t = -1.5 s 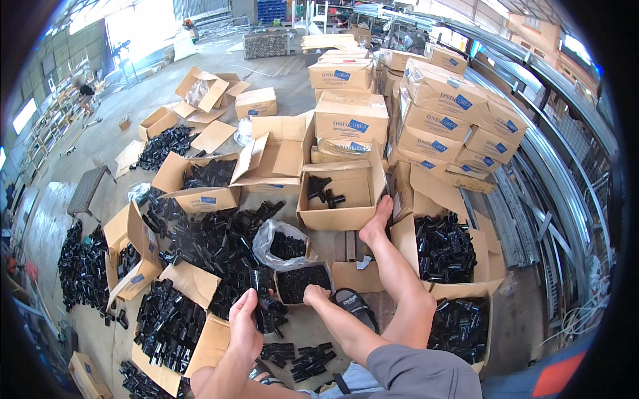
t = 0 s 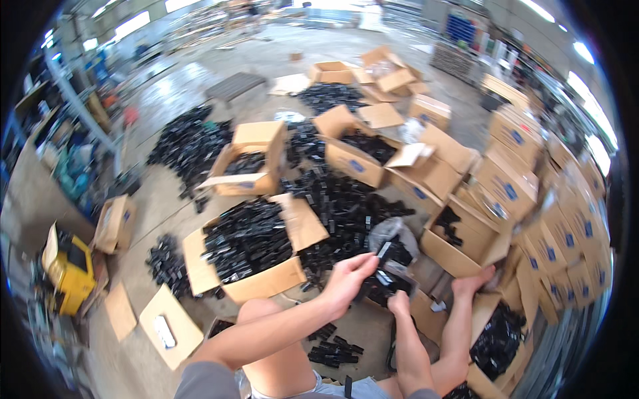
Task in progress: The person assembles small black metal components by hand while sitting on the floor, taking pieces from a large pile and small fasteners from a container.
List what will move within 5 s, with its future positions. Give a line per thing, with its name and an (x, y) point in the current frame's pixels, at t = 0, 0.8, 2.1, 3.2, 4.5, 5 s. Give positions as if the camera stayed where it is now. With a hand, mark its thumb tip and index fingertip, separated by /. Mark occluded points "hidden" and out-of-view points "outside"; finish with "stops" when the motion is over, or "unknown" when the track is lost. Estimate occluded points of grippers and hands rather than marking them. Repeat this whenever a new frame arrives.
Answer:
black metal pipe joint: (377, 272) (374, 258) (380, 258) (382, 258) stops
left hand: (376, 259)/(379, 254) (364, 256)/(366, 241) (377, 260)/(377, 239) (378, 264)/(377, 242) stops
right hand: (391, 296)/(391, 295) (388, 266)/(388, 258) (390, 263)/(393, 257) stops

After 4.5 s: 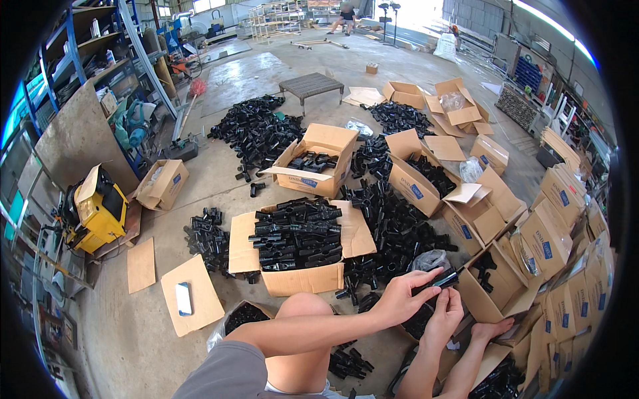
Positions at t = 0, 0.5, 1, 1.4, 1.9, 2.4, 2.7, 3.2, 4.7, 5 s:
black metal pipe joint: (437, 284) (436, 284) (436, 283) (435, 280) (438, 284) (442, 291) (446, 295) (447, 295) (414, 272) (427, 278)
left hand: (436, 290)/(441, 269) (433, 288)/(437, 269) (432, 287)/(436, 269) (431, 284)/(436, 266) (435, 286)/(439, 267) (434, 305)/(441, 286) (433, 316)/(440, 305) (433, 317)/(441, 301) (394, 284)/(399, 267) (406, 286)/(412, 270)
right hand: (445, 289)/(441, 287) (441, 291)/(440, 289) (441, 291)/(442, 288) (440, 290)/(441, 287) (447, 290)/(441, 285) (448, 299)/(447, 294) (456, 300)/(456, 293) (457, 301)/(460, 292) (407, 316)/(409, 315) (397, 316)/(400, 315)

